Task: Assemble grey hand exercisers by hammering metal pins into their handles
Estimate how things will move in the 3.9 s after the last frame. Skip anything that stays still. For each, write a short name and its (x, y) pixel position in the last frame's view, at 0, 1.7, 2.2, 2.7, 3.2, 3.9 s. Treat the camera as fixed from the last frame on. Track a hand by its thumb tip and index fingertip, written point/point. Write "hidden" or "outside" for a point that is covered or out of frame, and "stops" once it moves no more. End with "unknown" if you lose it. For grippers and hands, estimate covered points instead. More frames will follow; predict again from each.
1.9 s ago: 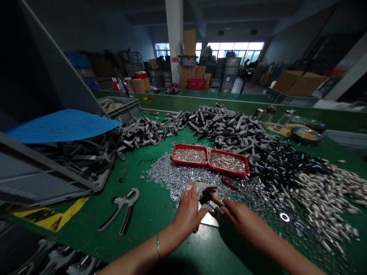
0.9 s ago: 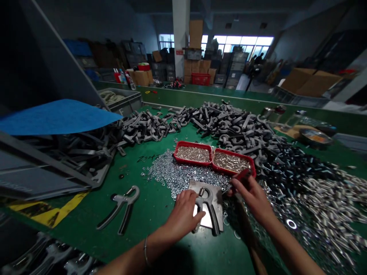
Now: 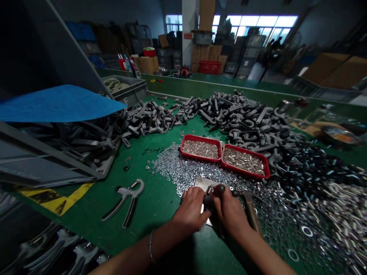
red-handled awl: (218, 192) hidden hidden (228, 180) stops
right hand: (213, 194)/(217, 192) (217, 154)/(218, 157) (214, 150)/(214, 152) (221, 196)/(220, 199) (215, 201)/(214, 203) (250, 226)/(258, 229)

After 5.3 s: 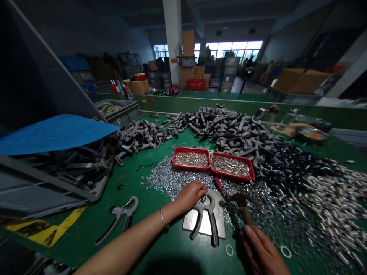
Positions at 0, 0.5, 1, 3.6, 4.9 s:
wooden-handled hammer: (246, 218) (244, 220) (241, 195) (259, 232) (259, 232)
grey hand exerciser: (205, 214) (206, 213) (206, 213) (117, 219) (117, 219)
left hand: (205, 190)/(206, 193) (207, 193)/(206, 195) (198, 205)/(202, 200) (233, 274)/(243, 257) (169, 206)/(173, 205)
right hand: (247, 227)/(241, 225) (244, 229)/(240, 230) (239, 207)/(237, 213) (292, 232)/(285, 222) (220, 238)/(216, 234)

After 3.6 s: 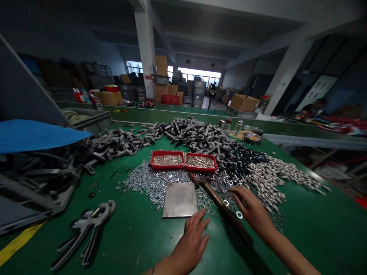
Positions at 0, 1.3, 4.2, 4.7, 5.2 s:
left hand: (206, 238)/(211, 222) (150, 201)/(155, 200) unknown
right hand: (239, 194)/(236, 191) (193, 208)/(191, 208) unknown

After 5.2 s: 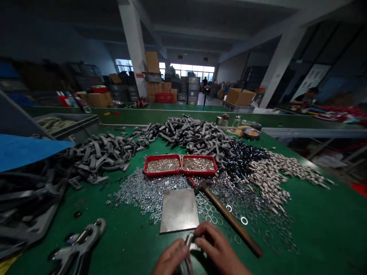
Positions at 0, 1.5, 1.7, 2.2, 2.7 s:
grey hand exerciser handle with spring: (187, 256) (170, 216) (166, 204) (174, 203) (175, 218)
small black adjusting knob: hidden hidden hidden (227, 178) (191, 221)
left hand: (187, 245)/(188, 256) (174, 211)/(176, 212) (171, 199)/(174, 203) (175, 195)/(178, 200) (177, 211)/(180, 217)
right hand: (197, 239)/(196, 238) (190, 232)/(182, 215) (228, 182)/(225, 181) (225, 179)/(227, 177) (194, 228)/(190, 225)

